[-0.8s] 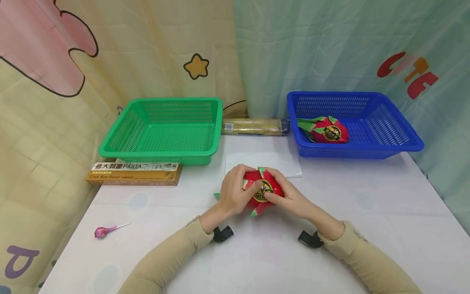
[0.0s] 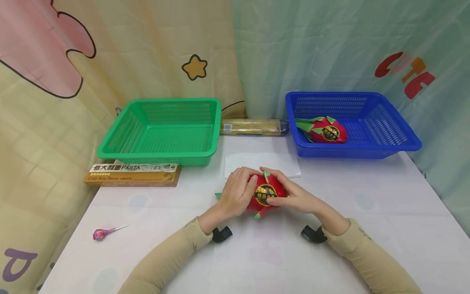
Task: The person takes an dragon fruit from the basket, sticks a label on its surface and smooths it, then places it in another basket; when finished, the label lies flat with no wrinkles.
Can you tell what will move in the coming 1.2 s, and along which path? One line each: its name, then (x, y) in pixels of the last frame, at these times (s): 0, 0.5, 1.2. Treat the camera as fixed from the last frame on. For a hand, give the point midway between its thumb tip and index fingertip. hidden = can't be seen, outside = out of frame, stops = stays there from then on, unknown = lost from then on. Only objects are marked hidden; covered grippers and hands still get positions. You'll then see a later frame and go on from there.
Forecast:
red dragon fruit with label: (264, 192) (307, 180) hidden
left hand: (258, 177) (261, 153) unknown
right hand: (263, 185) (325, 176) unknown

